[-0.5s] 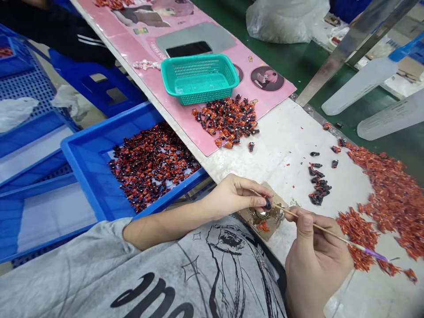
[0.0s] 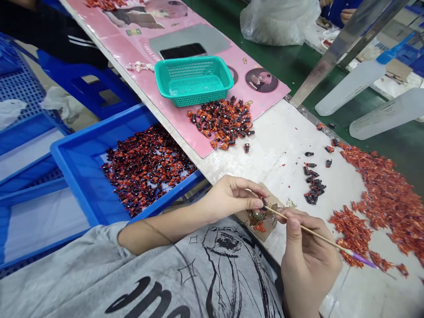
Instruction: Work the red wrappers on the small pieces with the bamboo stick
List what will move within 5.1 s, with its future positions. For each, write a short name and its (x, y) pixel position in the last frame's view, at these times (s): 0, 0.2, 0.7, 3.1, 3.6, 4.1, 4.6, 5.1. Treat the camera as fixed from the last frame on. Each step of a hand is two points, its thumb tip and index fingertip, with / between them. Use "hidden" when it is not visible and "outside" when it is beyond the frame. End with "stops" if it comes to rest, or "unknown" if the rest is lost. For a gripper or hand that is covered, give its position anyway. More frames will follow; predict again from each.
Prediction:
bamboo stick with purple end: (319, 237) (327, 246) (323, 236) hidden (329, 256) (314, 266) (347, 315) outside
small dark plastic piece: (263, 204) (263, 206) (264, 213) hidden (283, 224) (280, 238) (291, 274) (309, 269)
small red wrapper: hidden hidden hidden hidden (312, 218) (285, 236) (293, 278) (302, 258)
left hand: (270, 209)/(267, 197) (271, 212)/(265, 198) (271, 222)/(267, 206) (298, 257)/(286, 216) (307, 244)/(279, 210) (295, 252)/(274, 224) (301, 276)/(305, 291) (309, 276)/(289, 244)
right hand: (289, 214)/(284, 218) (297, 222)/(291, 223) (294, 219)/(289, 221) unknown

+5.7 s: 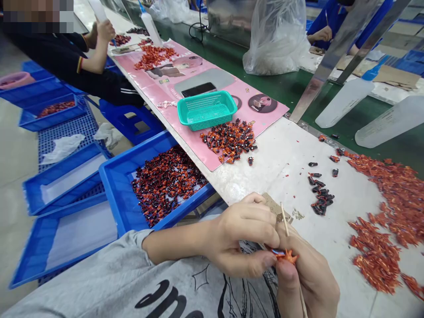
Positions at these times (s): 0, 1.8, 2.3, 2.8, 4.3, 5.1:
bamboo stick with purple end: (295, 269) (305, 268) (337, 256) (325, 261) (318, 270) (313, 261)
small dark plastic piece: (277, 253) (287, 252) (337, 248) (321, 252) (302, 266) (284, 233)
small red wrapper: (287, 257) (296, 260) (347, 253) (325, 260) (310, 270) (290, 235)
left hand: (284, 266)/(272, 265) outside/(323, 246) (323, 281)/(313, 217) (306, 247)/(318, 244) (285, 263)/(267, 265) (275, 230)/(266, 234)
right hand: (278, 256)/(268, 263) (281, 244)/(276, 258) (373, 276)/(313, 256) (323, 269)/(286, 248) (299, 276)/(281, 263) (301, 263)/(287, 216)

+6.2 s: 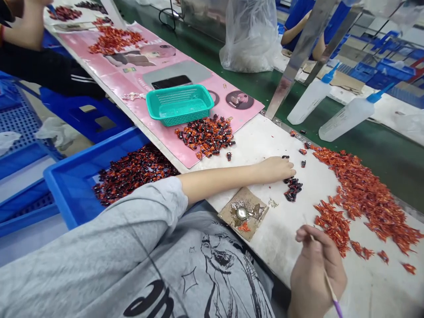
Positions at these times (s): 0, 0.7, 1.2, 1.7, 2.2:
bamboo stick with purple end: (323, 269) (272, 229) (270, 225) (287, 226) (281, 227)
small dark plastic piece: hidden hidden (230, 190) (237, 203) (237, 208)
left hand: (286, 172)/(285, 177) (234, 178)/(233, 176) (235, 189)/(239, 184) (242, 206)/(241, 198) (242, 206)/(244, 202)
right hand: (314, 240)/(308, 230) (255, 217)/(252, 220) (252, 213)/(249, 220) (269, 211)/(264, 216) (261, 213)/(255, 218)

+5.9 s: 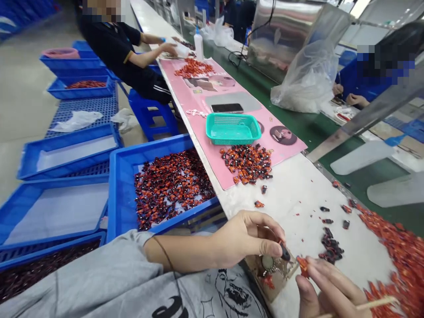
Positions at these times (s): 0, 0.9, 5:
bamboo stick with purple end: (354, 308) (308, 308) outside
small dark plastic piece: (286, 254) (272, 265) hidden
small red wrapper: (303, 265) (278, 268) hidden
left hand: (291, 259)/(280, 242) (293, 267)/(269, 267) (309, 233)/(314, 241)
right hand: (300, 265)/(301, 264) (271, 268)/(273, 262) outside

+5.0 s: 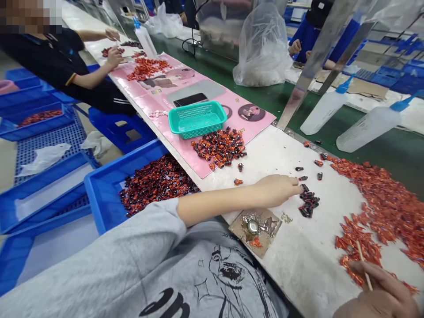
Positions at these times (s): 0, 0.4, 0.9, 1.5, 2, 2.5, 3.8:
bamboo stick with purple end: (366, 274) (349, 294) (287, 243) (286, 236) (301, 236) (289, 234) (295, 237)
small dark plastic piece: (303, 178) (284, 178) (254, 177) (235, 199) (241, 214) (242, 215) (249, 227)
left hand: (287, 190)/(294, 195) (304, 176)/(304, 183) (258, 177)/(259, 175) (240, 201)/(243, 193) (246, 214)/(249, 207) (245, 216)/(247, 209) (253, 232)/(256, 220)
right hand: (376, 280)/(358, 268) (325, 261)/(333, 259) (269, 234)/(263, 233) (270, 226)/(268, 227) (279, 224)/(276, 221) (267, 223)/(263, 221) (277, 230)/(272, 224)

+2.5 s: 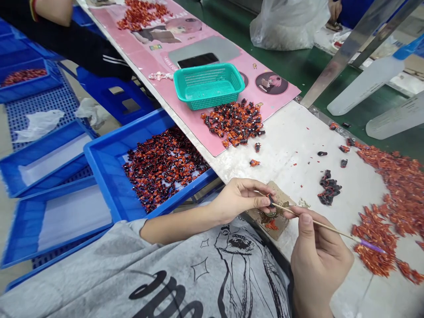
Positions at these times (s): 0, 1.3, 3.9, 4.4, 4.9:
bamboo stick with purple end: (327, 227) (332, 230) (321, 236) (304, 244) (326, 247)
small dark plastic piece: (270, 202) (277, 215) (284, 218) (274, 226) hidden
small red wrapper: hidden hidden (289, 222) (281, 233) (294, 222)
left hand: (276, 204)/(273, 195) (284, 221)/(282, 207) (299, 231)/(295, 218) (298, 236)/(271, 234) (300, 226)/(278, 231)
right hand: (299, 213)/(292, 209) (310, 221)/(301, 213) (275, 236)/(286, 218) (277, 216)/(273, 227) (284, 233)/(300, 219)

